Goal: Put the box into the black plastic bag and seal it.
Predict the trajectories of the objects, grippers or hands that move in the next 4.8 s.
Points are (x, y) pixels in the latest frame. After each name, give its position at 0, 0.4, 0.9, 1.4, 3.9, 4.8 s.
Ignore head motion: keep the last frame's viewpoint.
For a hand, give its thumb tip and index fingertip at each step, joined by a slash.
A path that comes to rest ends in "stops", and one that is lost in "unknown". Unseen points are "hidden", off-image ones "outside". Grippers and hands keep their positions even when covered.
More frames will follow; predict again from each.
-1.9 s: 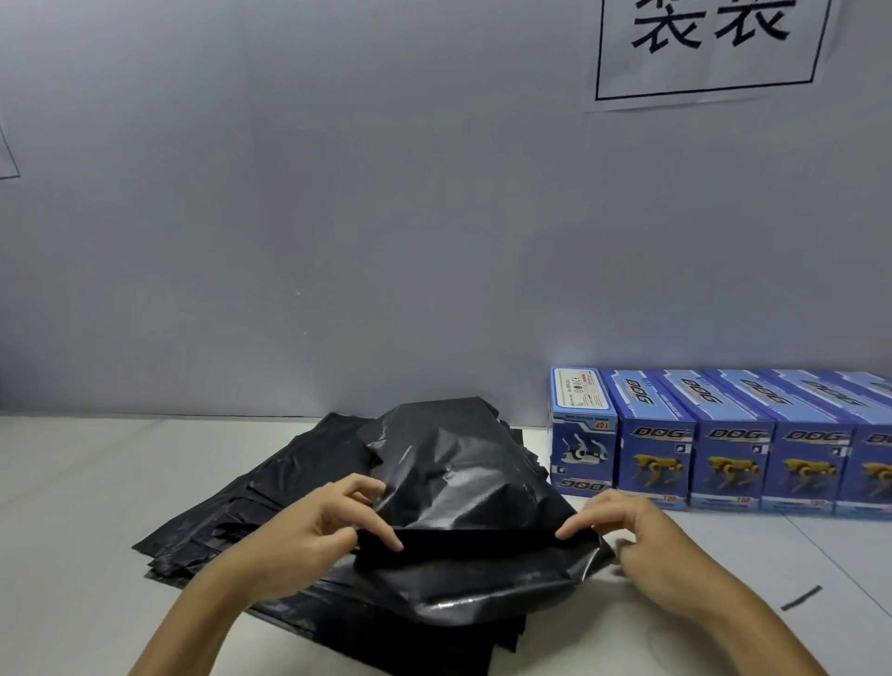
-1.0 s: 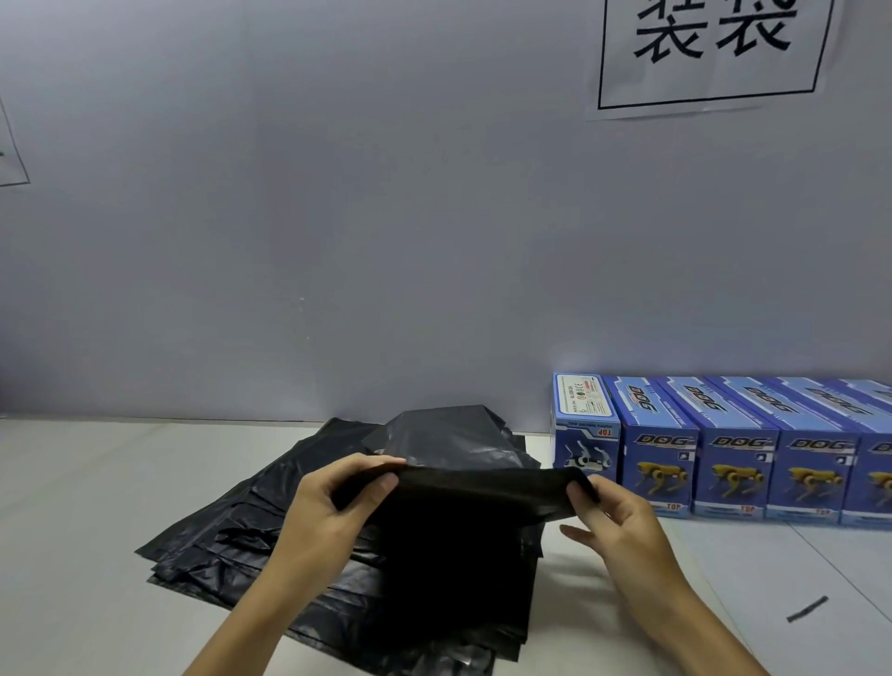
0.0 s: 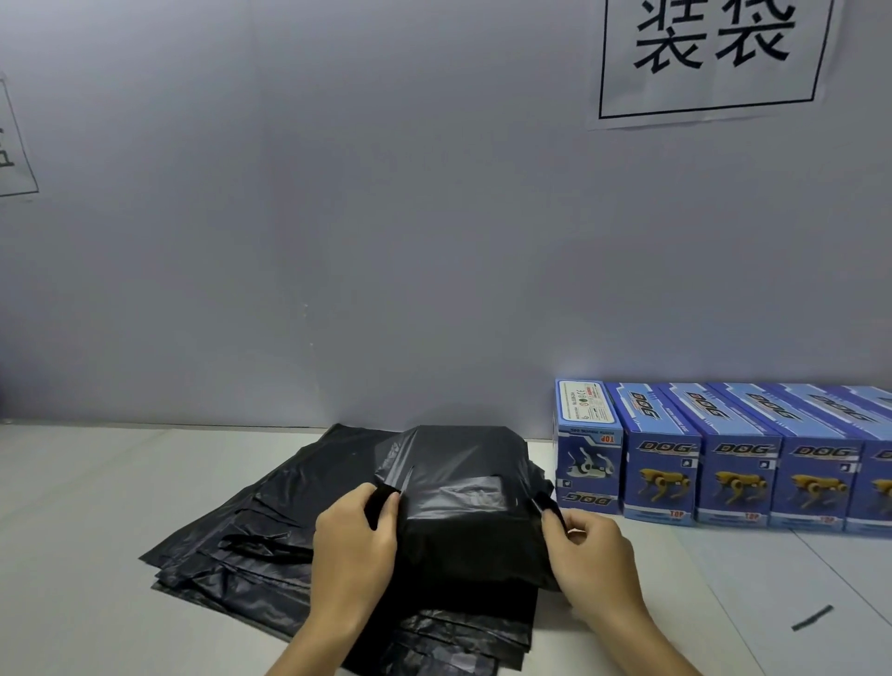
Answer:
black plastic bag: (464, 509) (463, 506) (461, 498) (464, 467) hidden hidden
left hand: (393, 491)/(393, 511) (399, 527)/(417, 497) (420, 487)/(422, 525) (423, 477)/(422, 457) unknown
right hand: (545, 509)/(539, 539) (536, 519)/(526, 498) (500, 506)/(521, 466) (511, 493)/(513, 469) unknown

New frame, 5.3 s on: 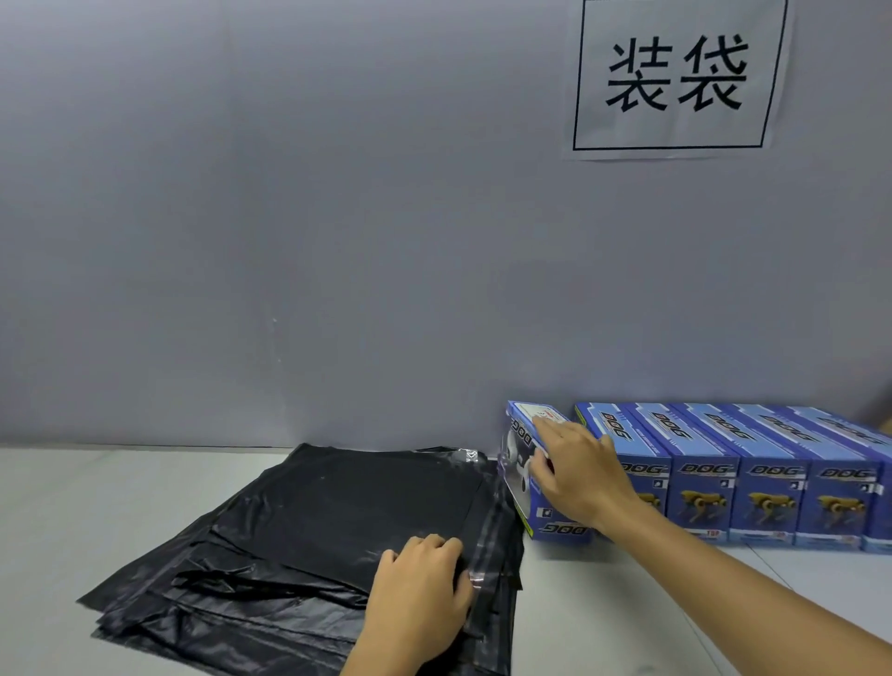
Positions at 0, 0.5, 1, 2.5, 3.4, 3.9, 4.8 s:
blue toy dog box: (541, 471) (561, 491) (505, 530) (586, 521) (546, 545) (529, 544) (532, 541)
black plastic bag: (362, 518) (362, 518) (362, 518) (377, 524) (372, 528) (378, 520) (404, 507)
left hand: (467, 556)/(461, 553) (460, 526)/(466, 543) (436, 478)/(446, 484) (388, 509)/(416, 496) (440, 524)/(455, 473) (442, 533)/(469, 458) (438, 540)/(467, 466)
right hand: (537, 448)/(533, 432) (631, 472)/(617, 442) (601, 488)/(587, 465) (668, 478)/(633, 498) (621, 497)/(598, 513) (592, 502)/(596, 504) (584, 509)/(602, 509)

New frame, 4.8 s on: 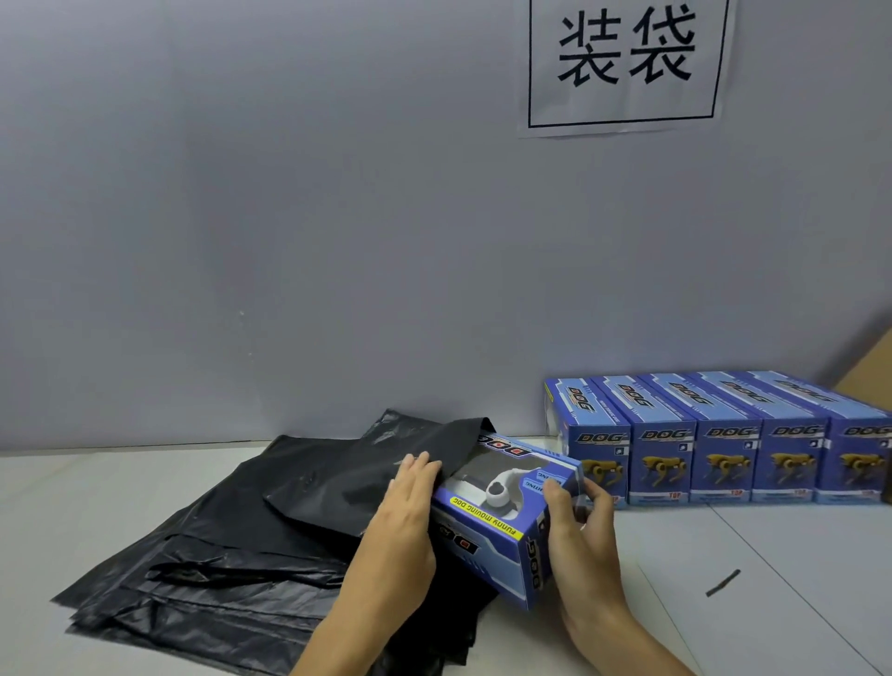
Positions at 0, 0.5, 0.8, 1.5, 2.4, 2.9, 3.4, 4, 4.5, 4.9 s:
blue toy dog box: (499, 513) (497, 517) (514, 527) (498, 514) hidden hidden hidden hidden hidden hidden
black plastic bag: (369, 488) (358, 493) (381, 472) (392, 469) (461, 475) (493, 490) (424, 513) (385, 521) (406, 529) (432, 534)
left hand: (404, 517)/(431, 444) (449, 488)/(435, 430) (489, 510)/(491, 464) (379, 448)/(390, 482) (466, 488)/(468, 499) (502, 521)/(498, 531) (406, 496)/(406, 516) (434, 526)/(427, 454) (398, 560)/(419, 488) (383, 527)/(415, 479)
right hand: (544, 479)/(562, 477) (535, 481)/(551, 477) (527, 486)/(546, 475) (527, 484)/(544, 476) (504, 517)/(527, 474) (553, 489)/(554, 464) (525, 524)/(498, 517) (471, 547)/(479, 508) (485, 583)/(466, 523) (540, 542)/(522, 497)

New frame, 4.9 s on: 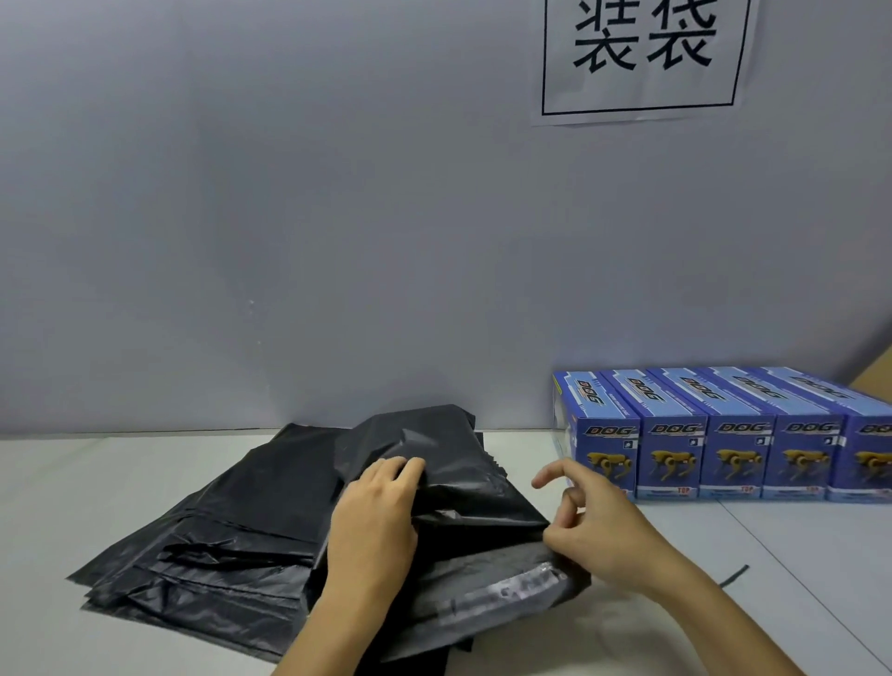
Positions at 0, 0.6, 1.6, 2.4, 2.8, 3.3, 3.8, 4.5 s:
black plastic bag: (439, 523) (472, 529) (476, 482) (488, 487) (494, 499) (492, 500) (492, 500) (481, 473)
left hand: (390, 515)/(423, 469) (417, 482)/(434, 484) (395, 476)/(400, 486) (394, 464)/(399, 487) (394, 466)/(389, 505) (414, 496)/(412, 511) (431, 502)/(457, 475) (446, 481)/(461, 462)
right hand: (547, 533)/(529, 488) (594, 514)/(552, 517) (569, 525)/(561, 502) (567, 474)/(566, 475) (569, 488)/(561, 482) (561, 492)/(579, 482) (558, 491)/(536, 480) (531, 481)/(539, 458)

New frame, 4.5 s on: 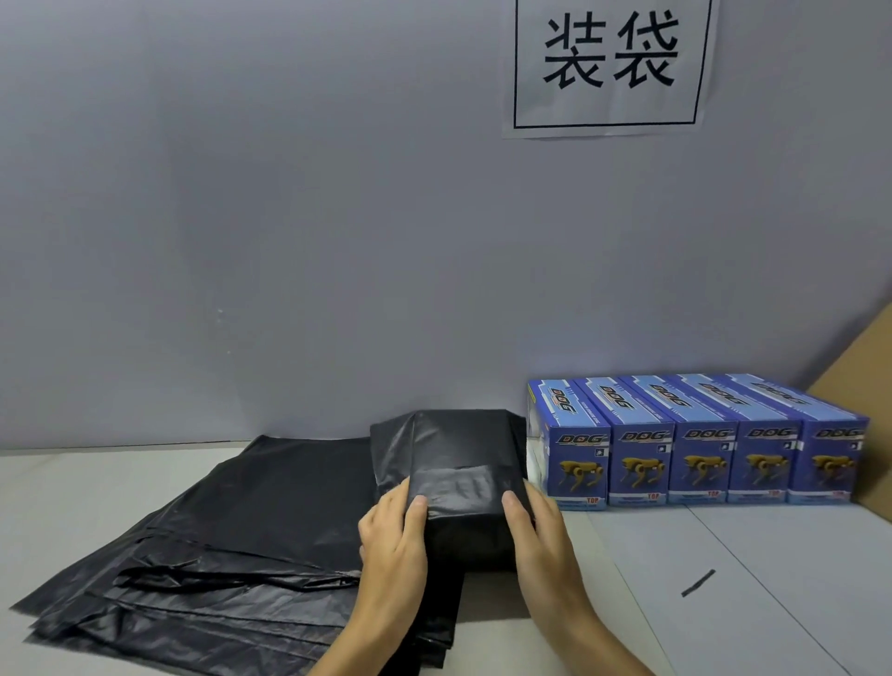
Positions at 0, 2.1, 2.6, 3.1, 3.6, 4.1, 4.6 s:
blue toy dog box: (570, 443) (570, 443) (570, 443) (552, 440) (518, 429) (498, 510) (462, 486)

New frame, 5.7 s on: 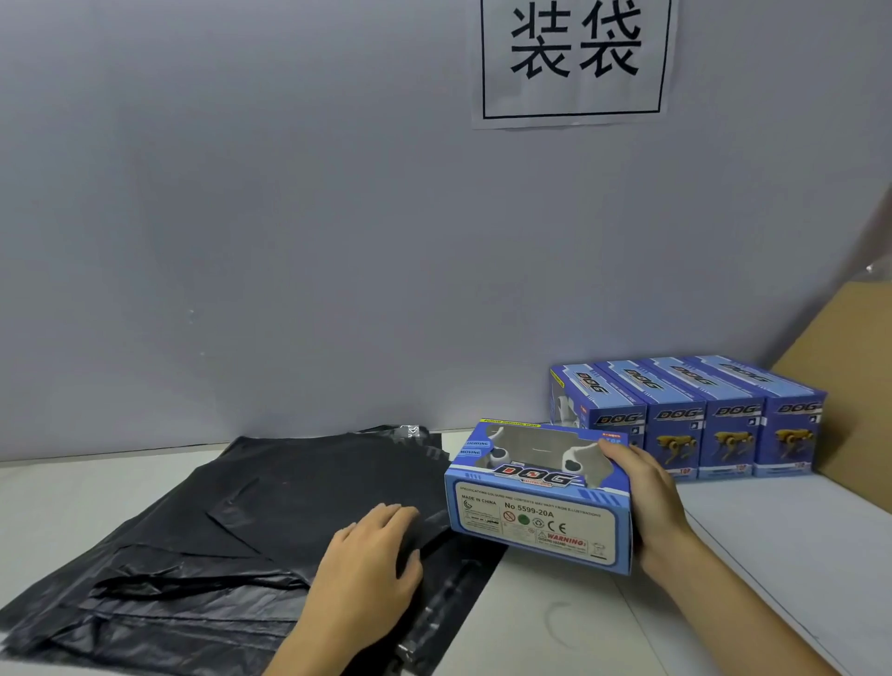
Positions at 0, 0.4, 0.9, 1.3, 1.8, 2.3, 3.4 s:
blue toy dog box: (541, 495) (545, 510) (532, 557) (519, 516) (495, 519) (501, 526) (464, 510)
black plastic bag: (355, 516) (342, 510) (345, 508) (339, 508) (350, 501) (387, 481) (363, 472)
left hand: (420, 535)/(424, 499) (400, 529)/(414, 526) (386, 516)/(388, 484) (403, 538)/(411, 496) (440, 532)/(432, 498) (461, 529)/(476, 473) (362, 459)/(374, 468)
right hand: (599, 441)/(593, 448) (587, 446)/(570, 463) (556, 478)/(541, 513) (564, 455)/(556, 465) (537, 464)/(540, 467) (521, 472)/(536, 470) (497, 482)/(490, 475)

